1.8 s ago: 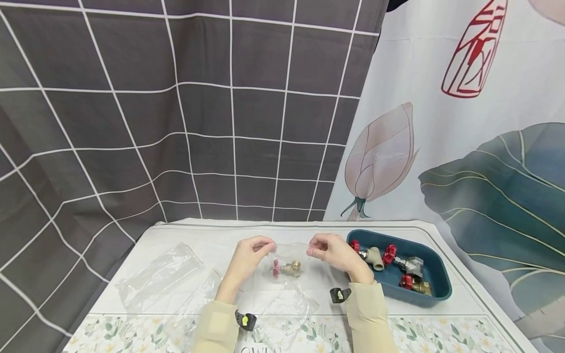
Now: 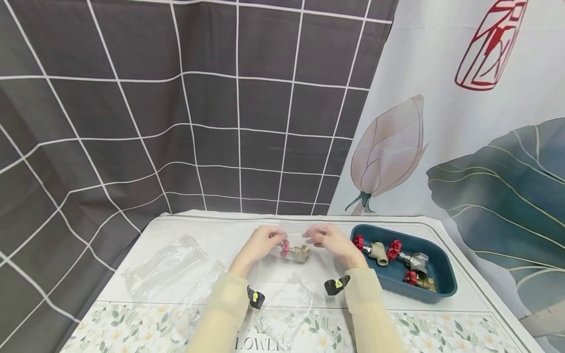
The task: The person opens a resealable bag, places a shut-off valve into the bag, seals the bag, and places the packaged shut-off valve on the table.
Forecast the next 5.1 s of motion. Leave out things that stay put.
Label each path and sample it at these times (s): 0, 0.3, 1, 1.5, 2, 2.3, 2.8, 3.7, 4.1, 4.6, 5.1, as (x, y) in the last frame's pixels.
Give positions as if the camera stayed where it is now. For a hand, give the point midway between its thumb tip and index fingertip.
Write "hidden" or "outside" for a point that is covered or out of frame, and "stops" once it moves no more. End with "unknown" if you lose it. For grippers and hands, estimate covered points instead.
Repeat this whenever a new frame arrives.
small red-handled brass valve in a clear bag: (296, 249) (304, 237) (317, 241) stops
clear resealable bag: (292, 302) (292, 302) (292, 302) (292, 302) (292, 302) (292, 302) (292, 302) (290, 297) (287, 291) (287, 283) (287, 277)
left hand: (290, 237) (299, 227) (309, 237) (303, 235) (299, 234) (298, 251) (293, 278) (284, 296) (282, 286) (283, 276) (284, 269)
right hand: (311, 236) (319, 222) (325, 232) (328, 227) (330, 218) (325, 228) (315, 249) (307, 272) (302, 273) (303, 271) (304, 268)

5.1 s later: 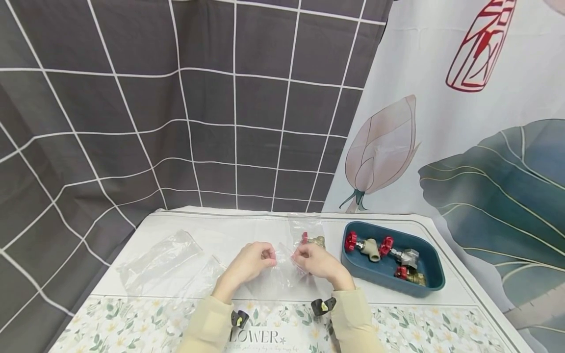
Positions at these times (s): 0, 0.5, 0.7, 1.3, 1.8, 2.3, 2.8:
clear resealable bag: (282, 271) (281, 263) (282, 260) (284, 259) (288, 260) stops
left hand: (278, 263) (279, 245) (283, 247) (285, 253) (278, 260) (281, 259) (283, 239)
right hand: (298, 262) (298, 253) (295, 250) (294, 247) (304, 246) stops

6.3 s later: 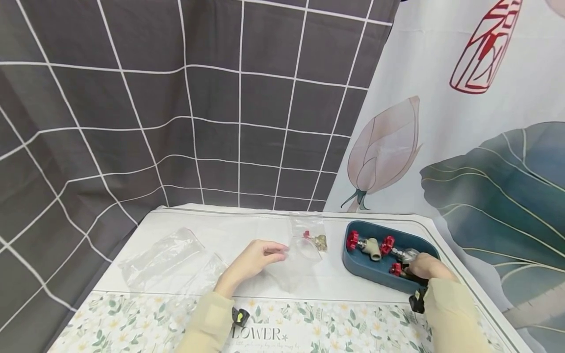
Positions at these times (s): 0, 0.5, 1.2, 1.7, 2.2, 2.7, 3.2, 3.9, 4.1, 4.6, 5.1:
brass shut-off valve with red handwheel: hidden (402, 272) (397, 272) (397, 263) (391, 241) (358, 226) (331, 233) (316, 245) (313, 248) (305, 251) (299, 251)

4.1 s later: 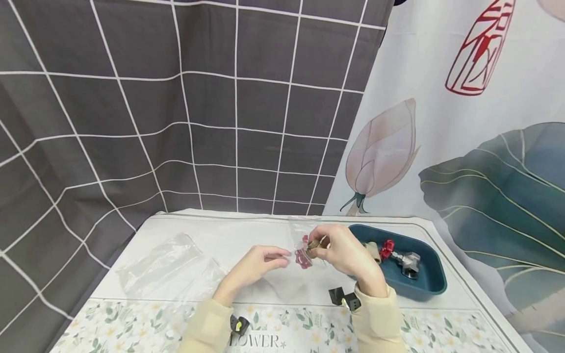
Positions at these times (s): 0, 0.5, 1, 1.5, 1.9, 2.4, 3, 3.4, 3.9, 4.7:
clear resealable bag: (292, 274) (289, 273) (289, 271) (287, 268) (287, 256) (287, 260) (290, 269) stops
brass shut-off valve with red handwheel: (310, 253) (302, 256) (296, 256) (289, 256) (287, 250) (285, 270) (289, 274) stops
left hand: (292, 260) (299, 262) (305, 268) (301, 266) (295, 252) (294, 250) (292, 257) (286, 254) stops
right hand: (313, 250) (306, 254) (302, 257) (296, 255) (305, 239) (306, 247) (306, 253) (309, 255) (302, 254) (289, 256)

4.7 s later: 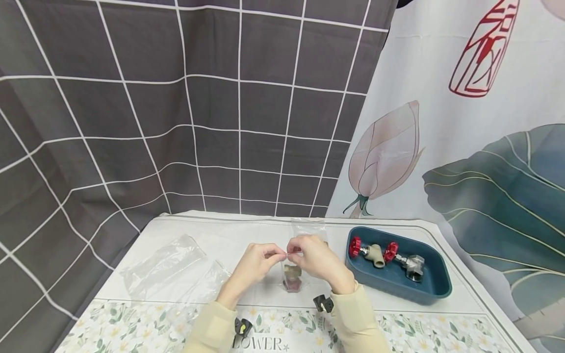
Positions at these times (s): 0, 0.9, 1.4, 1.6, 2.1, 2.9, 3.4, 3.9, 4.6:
right hand: (292, 258) (290, 258) (294, 258) (296, 259) (298, 258) (301, 260) (302, 260) (307, 261) (309, 263)

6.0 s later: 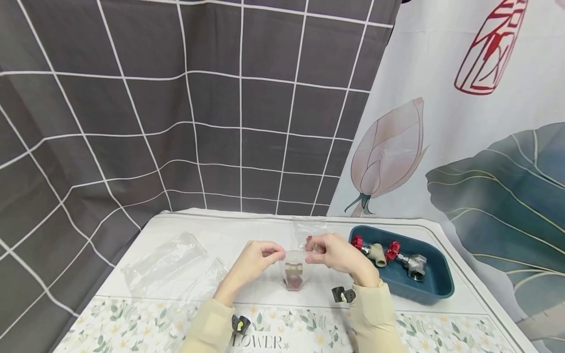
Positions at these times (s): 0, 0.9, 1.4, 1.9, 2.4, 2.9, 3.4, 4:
clear resealable bag: (294, 270) (294, 270) (294, 268) (294, 269) (294, 269) (287, 257) (277, 223) (276, 225)
brass shut-off valve with red handwheel: (294, 276) (294, 275) (294, 275) (293, 275) (294, 274) (287, 264) (277, 231) (277, 232)
left hand: (289, 255) (288, 255) (290, 252) (295, 272) (296, 273) (287, 258) (276, 225) (276, 227)
right hand: (311, 259) (317, 262) (316, 258) (313, 266) (307, 272) (298, 254) (289, 224) (289, 225)

